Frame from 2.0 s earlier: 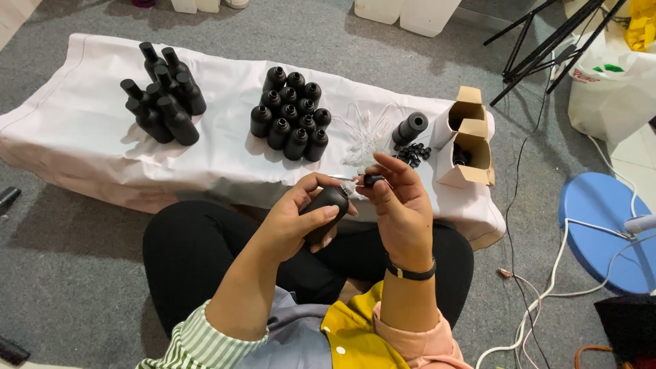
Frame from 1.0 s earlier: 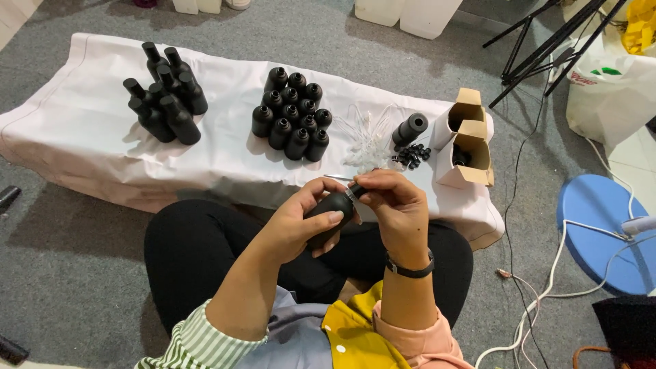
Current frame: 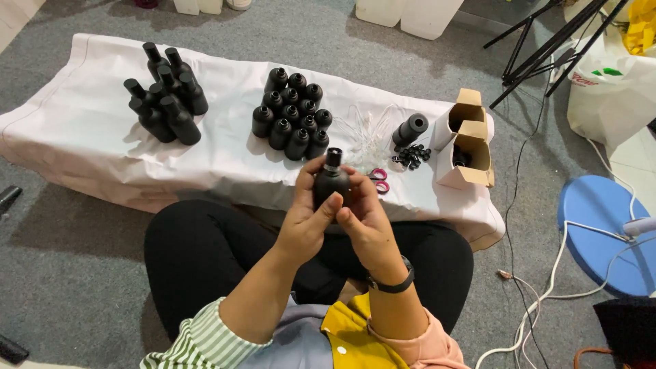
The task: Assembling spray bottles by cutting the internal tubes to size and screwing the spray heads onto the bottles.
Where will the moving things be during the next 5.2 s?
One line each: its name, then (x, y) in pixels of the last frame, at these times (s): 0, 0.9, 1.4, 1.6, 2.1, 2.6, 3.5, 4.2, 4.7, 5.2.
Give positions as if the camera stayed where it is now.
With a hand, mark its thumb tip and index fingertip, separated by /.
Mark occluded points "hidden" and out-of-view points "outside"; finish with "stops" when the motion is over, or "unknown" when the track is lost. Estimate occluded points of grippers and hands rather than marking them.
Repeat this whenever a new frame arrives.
matte black bottle: (331, 189) (350, 215) (355, 230) (357, 236) (358, 226) (355, 223) (354, 240) (351, 212) (353, 196) (350, 173)
black bottle neck collar: (334, 157) (346, 184) (356, 194) (355, 198) (353, 184) (355, 185) (353, 199) (354, 174) (360, 159) (361, 145)
left hand: (332, 194)/(326, 161) (340, 157)/(353, 184) (348, 171)/(357, 205) (344, 179)/(353, 213) (339, 169)/(374, 166) (355, 181)/(367, 172) (345, 194)/(362, 210) (347, 170)/(361, 157) (352, 158)/(357, 153) (368, 172)/(364, 130)
right hand: (341, 210)/(339, 181) (358, 216)/(341, 195) (375, 225)/(355, 203) (382, 226)/(348, 215) (381, 213)/(343, 206) (372, 222)/(349, 206) (379, 228)/(339, 220) (376, 206)/(341, 190) (373, 192)/(346, 169) (385, 181)/(352, 159)

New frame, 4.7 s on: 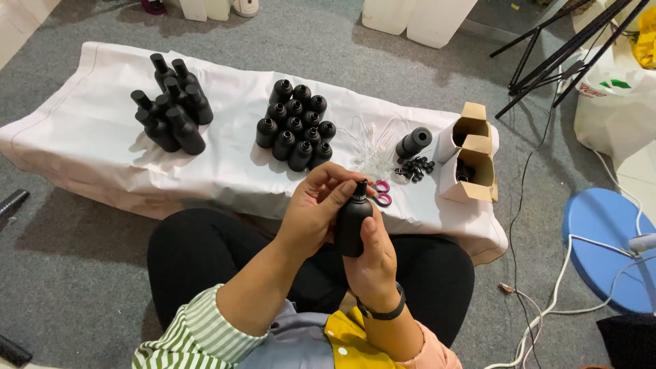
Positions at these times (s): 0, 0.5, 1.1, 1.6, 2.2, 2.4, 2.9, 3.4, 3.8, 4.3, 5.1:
matte black bottle: (353, 224) (351, 198) (333, 186) (322, 183) (321, 188) (320, 189) (316, 202) (320, 207) (317, 204) (291, 202) (297, 211)
black bottle neck collar: (360, 189) (362, 170) (343, 161) (341, 165) (340, 171) (341, 171) (344, 184) hidden hidden hidden hidden
black cylindrical pressing tool: (413, 144) (413, 144) (413, 144) (407, 141) (419, 123) (419, 139) (394, 155) (388, 166) (377, 172) (367, 211) (368, 222)
left hand: (352, 188)/(357, 182) (368, 201)/(365, 157) (351, 189)/(347, 151) (337, 194)/(344, 158) (338, 200)/(344, 160) (336, 203)/(341, 159) (338, 216)/(338, 179) (344, 225)/(339, 190) (335, 209)/(331, 189) (267, 131)/(287, 139) (301, 149)/(324, 139)
right hand: (372, 220)/(347, 195) (385, 206)/(353, 181) (407, 164)/(408, 151) (396, 150)/(413, 125) (449, 118)/(446, 96) (464, 134)/(446, 97) (432, 152)/(418, 108) (418, 162)/(409, 118) (396, 174)/(394, 132) (353, 238)/(357, 180) (353, 242)/(365, 202)

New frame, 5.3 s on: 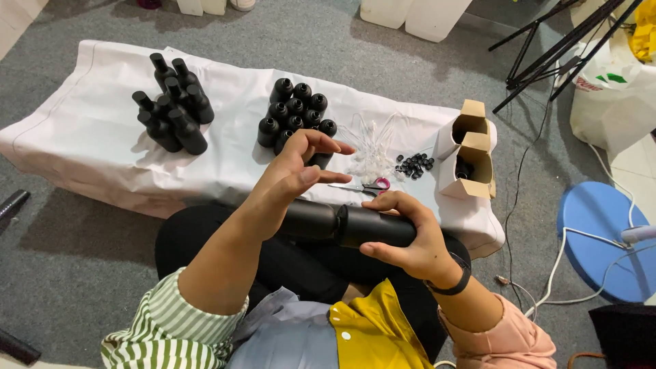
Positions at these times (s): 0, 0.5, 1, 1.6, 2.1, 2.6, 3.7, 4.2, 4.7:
matte black bottle: (310, 220) (308, 226) (309, 224) (312, 218) (313, 202) (319, 186) (322, 210) (316, 177) (312, 193)
black cylindrical pressing tool: (377, 229) (378, 235) (369, 236) (361, 242) (364, 235) (352, 233) (348, 248) (362, 217) (351, 231)
left hand: (316, 168)/(336, 147) (330, 197)/(353, 147) (332, 221)/(363, 161) (331, 235)/(361, 168) (223, 123)/(242, 133) (299, 131)/(323, 164) (320, 167)/(299, 204) (301, 144)/(305, 135) (278, 125)/(305, 167)
right hand: (363, 248)/(375, 208) (367, 251)/(376, 218) (373, 242)/(363, 222) (374, 237)/(353, 228) (381, 242)/(349, 217) (360, 244)/(354, 211) (372, 228)/(325, 254) (358, 243)/(382, 208) (328, 246)/(365, 211)

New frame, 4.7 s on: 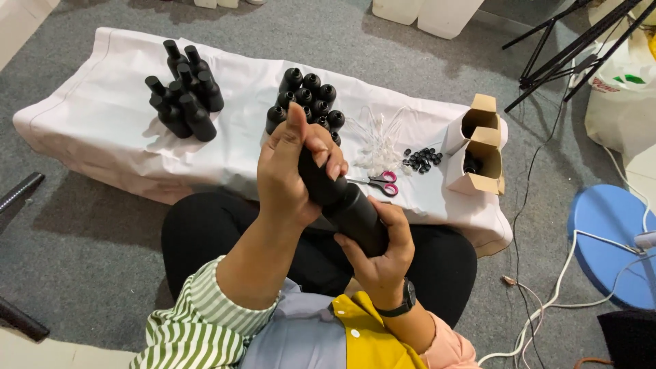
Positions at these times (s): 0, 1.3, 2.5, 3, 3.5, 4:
matte black bottle: (320, 177) (330, 183) (365, 240) (356, 234) (348, 231) (339, 243)
black cylindrical pressing tool: (357, 219) (390, 212) (391, 169) (386, 169) (380, 164) (376, 179)
left hand: (288, 110)/(314, 152) (299, 144)/(338, 150) (372, 257)/(372, 236) (357, 248)/(373, 237) (361, 246)/(367, 221) (333, 234)/(353, 236)
right hand: (333, 234)/(371, 201) (388, 241)/(401, 199) (428, 135)/(378, 138) (424, 153)/(374, 142) (419, 152)/(372, 126) (406, 176)/(371, 151)

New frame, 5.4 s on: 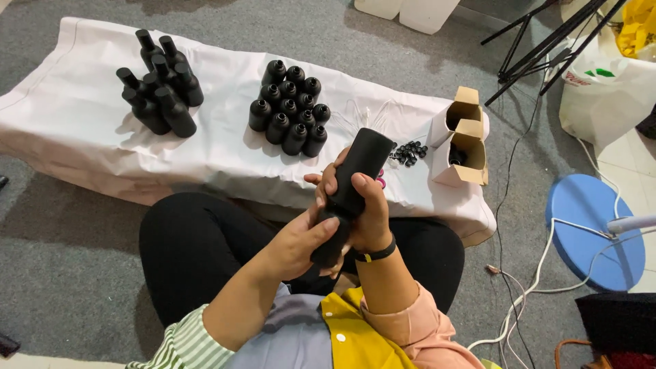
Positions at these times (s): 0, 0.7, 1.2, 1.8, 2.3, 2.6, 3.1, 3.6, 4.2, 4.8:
matte black bottle: (330, 239) (336, 243) (336, 241) (331, 241) (336, 235) (336, 225) (299, 200) (298, 185) (287, 166) (285, 166)
black bottle neck collar: hidden hidden hidden hidden hidden (354, 201) (307, 179) (306, 162) (294, 141) (296, 142)
black cylindrical pressing tool: (359, 170) (373, 179) (368, 175) (367, 181) (378, 184) (383, 176) (423, 123) (413, 116) stops
left hand: (330, 222)/(343, 216) (340, 230)/(355, 205) (336, 224)/(356, 204) (329, 229)/(355, 207) (349, 240)/(347, 210) (345, 227)/(344, 207) (309, 187)/(313, 183) (302, 178)/(307, 173) (272, 149)/(304, 149) (282, 153)/(305, 156)
right hand: (366, 174)/(344, 162) (405, 179)/(351, 173) (395, 176)/(346, 165) (401, 175)/(353, 159) (397, 177)/(364, 167) (418, 163)/(380, 158) (412, 118)/(434, 110) (408, 117)/(428, 103) (405, 153)/(403, 149) (398, 156)/(394, 152)

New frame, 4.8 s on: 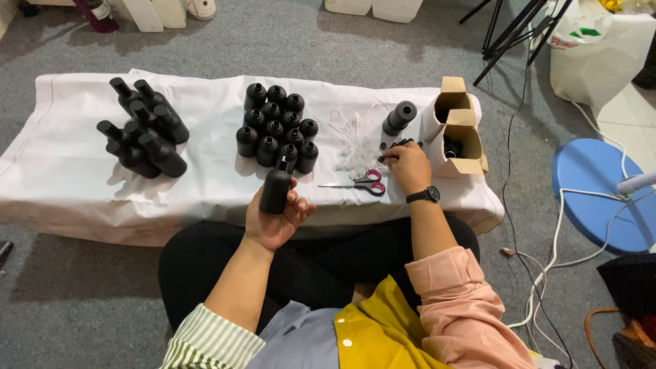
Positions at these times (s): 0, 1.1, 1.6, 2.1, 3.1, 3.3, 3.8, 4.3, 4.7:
matte black bottle: (275, 191) (300, 194) (303, 196) (300, 196) (284, 187) (299, 201) (317, 210) (317, 217) (313, 218)
black bottle neck collar: (282, 165) (320, 190) (327, 195) (322, 190) (292, 155) (305, 165) (341, 188) (348, 198) (345, 198)
small black spray nozzle: hidden hidden hidden hidden (374, 138) (372, 156) (368, 176) (364, 181) (362, 186)
left hand: (270, 178)/(293, 178) (314, 211)/(299, 179) (316, 205)/(300, 183) (310, 199)/(299, 187) (262, 171)/(296, 196) (280, 184)/(320, 212) (334, 223)/(313, 199) (341, 231)/(316, 205) (337, 230)/(310, 207)
right hand: (389, 160)/(385, 156) (380, 160)/(382, 155) (396, 157)/(402, 153) (392, 155)/(383, 150) (388, 136)/(373, 127) (383, 156)/(371, 144) (382, 176)/(370, 160) (380, 178)/(371, 171) (375, 182)/(366, 172)

